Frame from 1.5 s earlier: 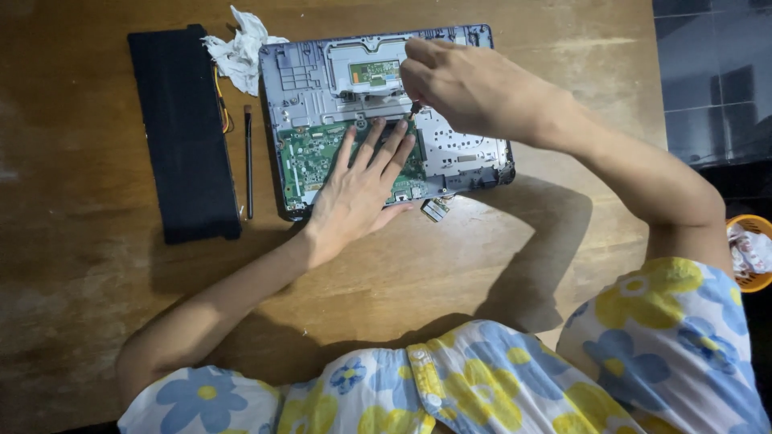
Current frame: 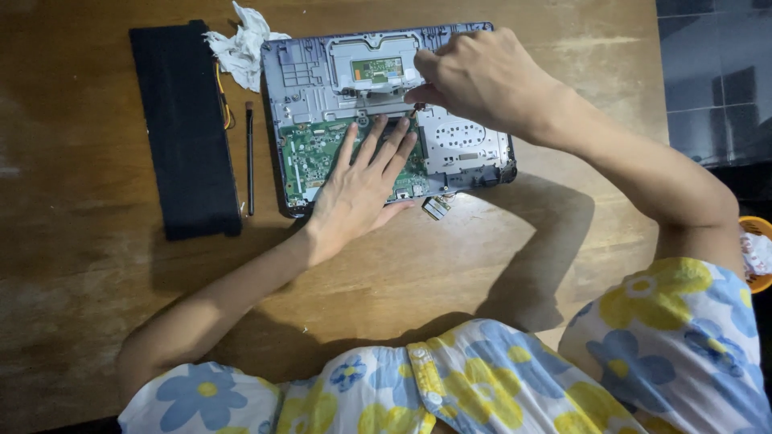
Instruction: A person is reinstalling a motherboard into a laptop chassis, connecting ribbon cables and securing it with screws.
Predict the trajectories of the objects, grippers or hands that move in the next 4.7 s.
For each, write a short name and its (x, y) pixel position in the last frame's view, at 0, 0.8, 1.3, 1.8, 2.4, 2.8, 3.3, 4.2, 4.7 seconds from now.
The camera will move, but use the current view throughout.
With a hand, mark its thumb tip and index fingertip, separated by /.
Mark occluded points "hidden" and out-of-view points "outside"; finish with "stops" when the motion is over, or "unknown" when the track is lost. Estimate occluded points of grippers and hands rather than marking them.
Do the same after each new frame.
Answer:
right hand: (407, 99)/(449, 76) (421, 102)/(436, 98) (406, 84)/(448, 75) (431, 94)/(431, 94) (422, 88)/(429, 84) (423, 100)/(428, 85) (427, 105)/(432, 96) (427, 111)/(427, 82) (418, 95)/(432, 92)

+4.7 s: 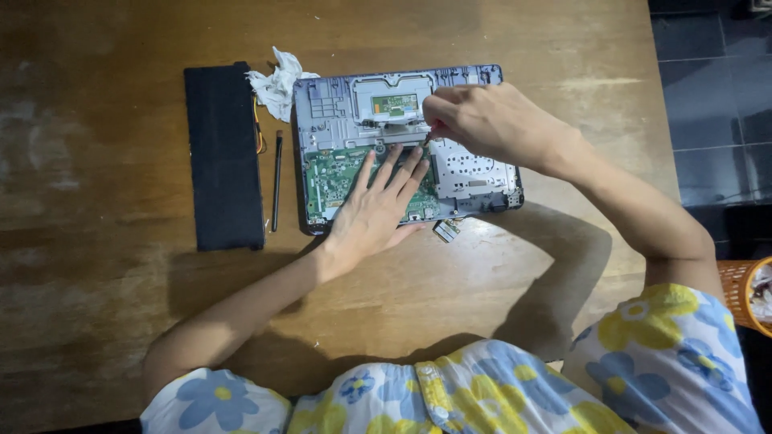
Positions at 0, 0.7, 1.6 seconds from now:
small red-handled screwdriver: (435, 129) (431, 136) (460, 122)
left hand: (433, 228)/(427, 160) (433, 227)/(427, 159) (424, 157)/(411, 137)
right hand: (430, 126)/(443, 123) (422, 136)/(447, 121) (473, 85)/(465, 111)

